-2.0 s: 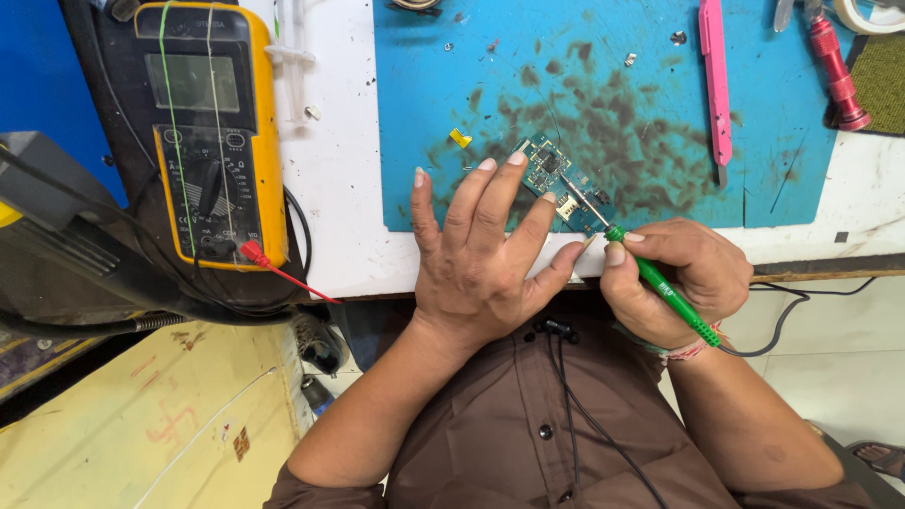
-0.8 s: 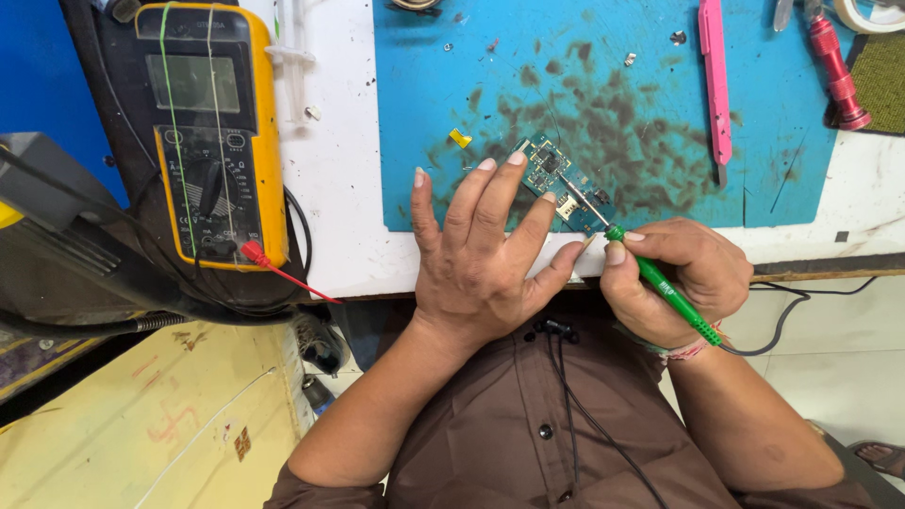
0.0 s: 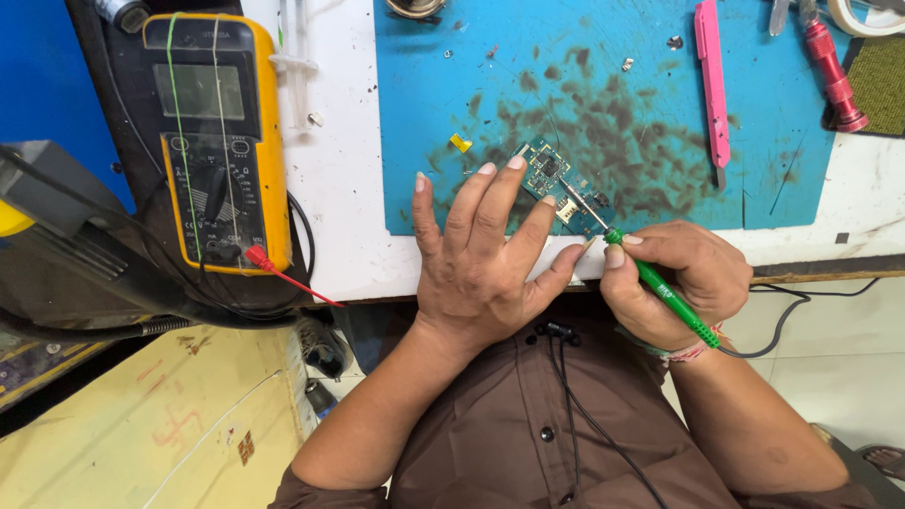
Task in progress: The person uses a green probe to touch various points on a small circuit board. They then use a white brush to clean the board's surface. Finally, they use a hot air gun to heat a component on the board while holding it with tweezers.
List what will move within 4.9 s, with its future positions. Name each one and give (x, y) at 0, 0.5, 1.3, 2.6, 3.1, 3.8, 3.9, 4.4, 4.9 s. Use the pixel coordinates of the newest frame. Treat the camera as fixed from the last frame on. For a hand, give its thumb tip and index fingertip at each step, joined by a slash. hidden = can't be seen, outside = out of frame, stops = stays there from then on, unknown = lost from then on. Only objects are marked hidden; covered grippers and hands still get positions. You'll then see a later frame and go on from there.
green soldering iron: (648, 273) (646, 269) (629, 275) (629, 276) (628, 275) (725, 233) (735, 227) (725, 238) (722, 283)
small green circuit board: (563, 188) (564, 185) (562, 186) (562, 187) (562, 187) (566, 186) (567, 187) (572, 195) (543, 176)
left hand: (580, 244)/(546, 203) (580, 244)/(546, 201) (580, 245)/(544, 203) (580, 243)/(546, 202) (580, 242)/(545, 201) (575, 246)/(542, 212) (570, 243)/(539, 211) (535, 219)/(572, 141) (518, 222)/(493, 167)
right hand: (615, 233)/(633, 233) (617, 243)/(639, 239) (595, 255)/(593, 255) (603, 261)/(601, 260) (601, 260)/(601, 258) (715, 230)/(716, 219) (732, 224)/(726, 213) (701, 220)/(708, 213) (712, 257)/(702, 243)

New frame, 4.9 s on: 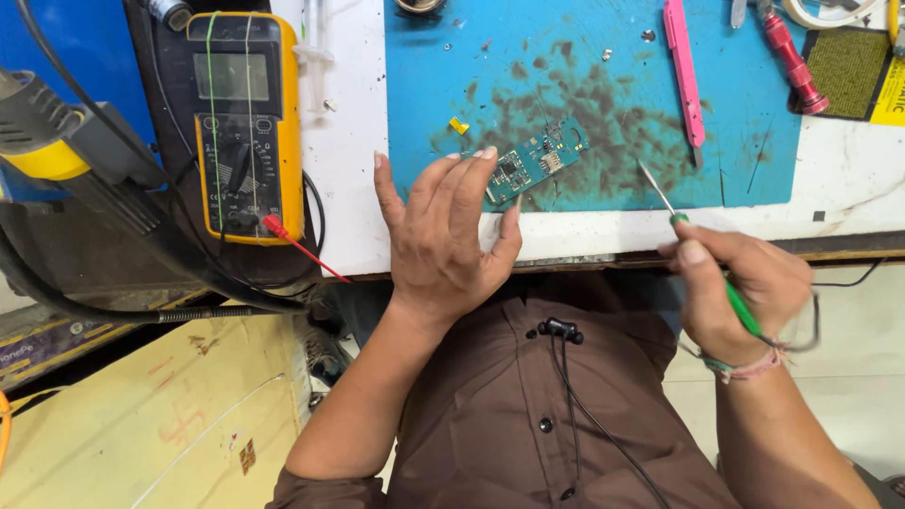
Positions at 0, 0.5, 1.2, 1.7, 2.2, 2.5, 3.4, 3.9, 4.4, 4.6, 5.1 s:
green soldering iron: (706, 259) (642, 261) (613, 249) (610, 248) (606, 247) (608, 248) (613, 252) (610, 253) stops
left hand: (513, 208)/(487, 152) (512, 209)/(491, 160) (520, 214)/(497, 174) stops
right hand: (695, 235)/(685, 223) (626, 248)/(635, 236) (589, 233)/(605, 226) (585, 233)/(597, 225) (584, 233)/(594, 225) (586, 232)/(596, 225) (589, 235)/(600, 229) (586, 235)/(597, 229) stops

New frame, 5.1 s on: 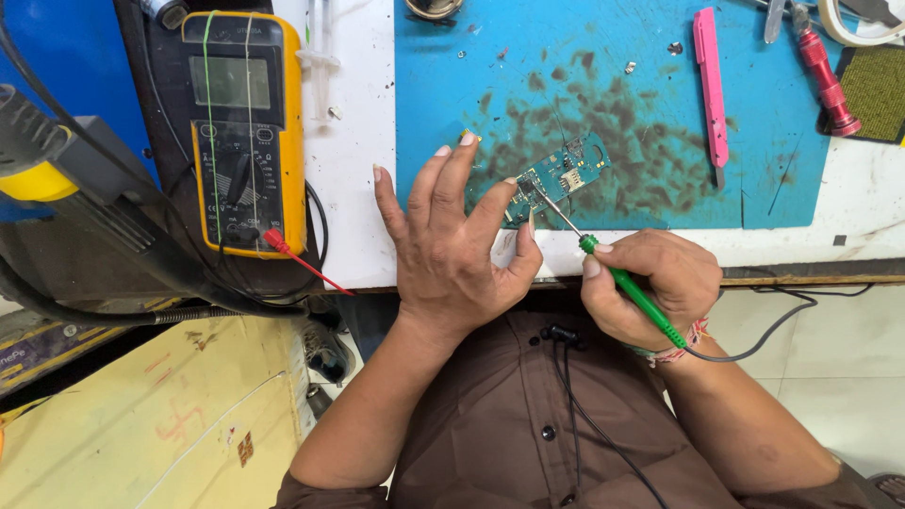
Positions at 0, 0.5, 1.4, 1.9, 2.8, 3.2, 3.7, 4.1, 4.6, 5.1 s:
green soldering iron: (617, 274) (617, 275) (613, 274) (636, 245) (668, 273) (657, 271) (647, 276) (641, 277) stops
small green circuit board: (552, 180) (552, 179) (550, 178) (552, 178) (546, 164) stops
left hand: (529, 225)/(507, 187) (528, 225)/(508, 188) (527, 224)/(508, 187) (527, 225)/(502, 179) (555, 234)/(540, 212) (556, 234)/(541, 197) stops
right hand: (595, 251)/(605, 249) (593, 252)/(605, 248) (593, 253)/(604, 251) (608, 239)/(609, 219) (656, 259)/(662, 248) (633, 251)/(651, 242) (623, 252)/(641, 249) (618, 251)/(633, 250) stops

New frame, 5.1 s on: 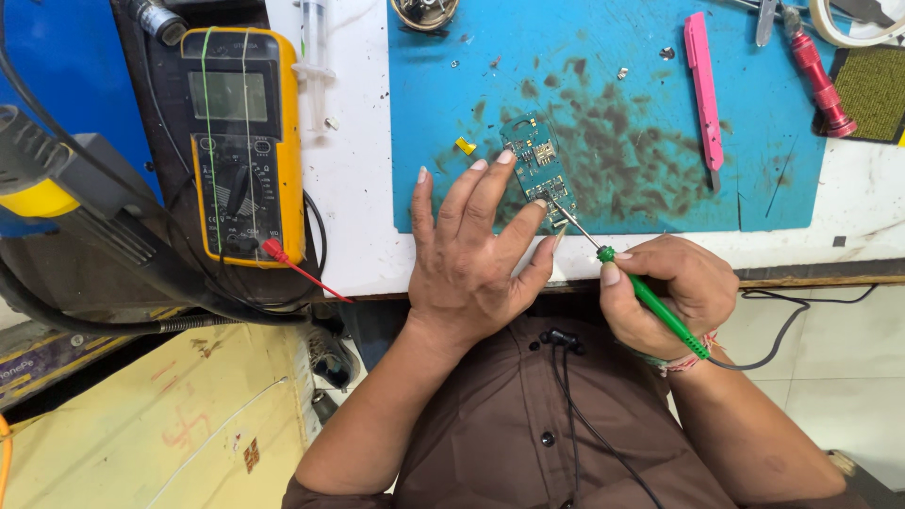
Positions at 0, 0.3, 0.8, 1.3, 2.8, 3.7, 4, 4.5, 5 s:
green soldering iron: (635, 284) (634, 286) (632, 283) (630, 282) (655, 267) (638, 285) (632, 282) stops
small green circuit board: (539, 173) (538, 174) (539, 172) (538, 172) (523, 201) stops
left hand: (554, 240)/(536, 206) (553, 238)/(538, 205) (553, 239)/(537, 207) (553, 239)/(537, 207) (538, 209)/(524, 149) (526, 230)/(515, 172) (526, 232)/(511, 175) stops
right hand: (612, 258)/(626, 256) (612, 257)/(626, 256) (611, 258)/(624, 256) (611, 258)/(622, 255) (634, 253)/(659, 244) (613, 257)/(630, 259) (609, 257)/(627, 258) stops

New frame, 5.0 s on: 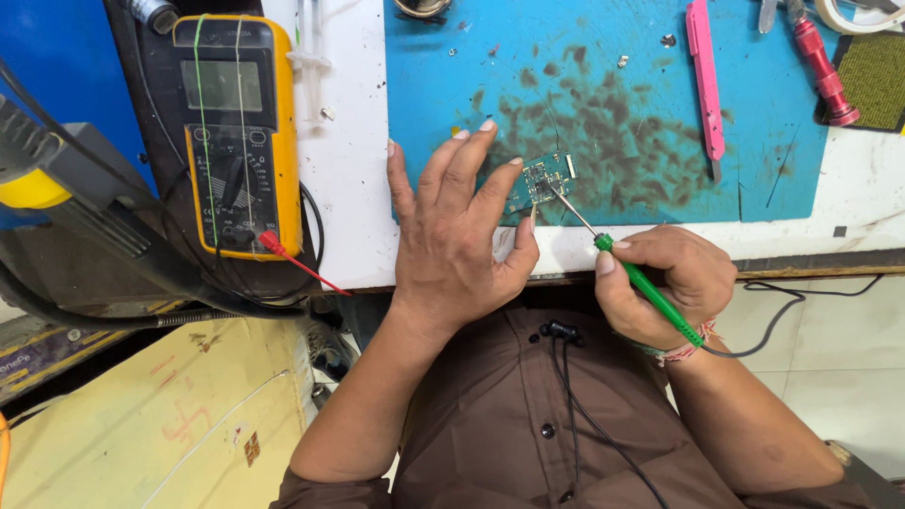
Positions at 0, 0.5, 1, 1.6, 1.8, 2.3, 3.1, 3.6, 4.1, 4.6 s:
green soldering iron: (632, 274) (632, 274) (639, 275) (640, 273) (639, 274) (637, 274) (686, 224) (689, 218) (689, 213) (687, 199)
right hand: (609, 246)/(625, 246) (607, 248)/(624, 246) (615, 250)/(630, 249) (616, 249)/(632, 248) (615, 248)/(632, 248) (612, 249)/(631, 247) (674, 194)/(671, 212) (674, 185)/(671, 210) (675, 183)/(670, 207) (667, 174)/(669, 196)

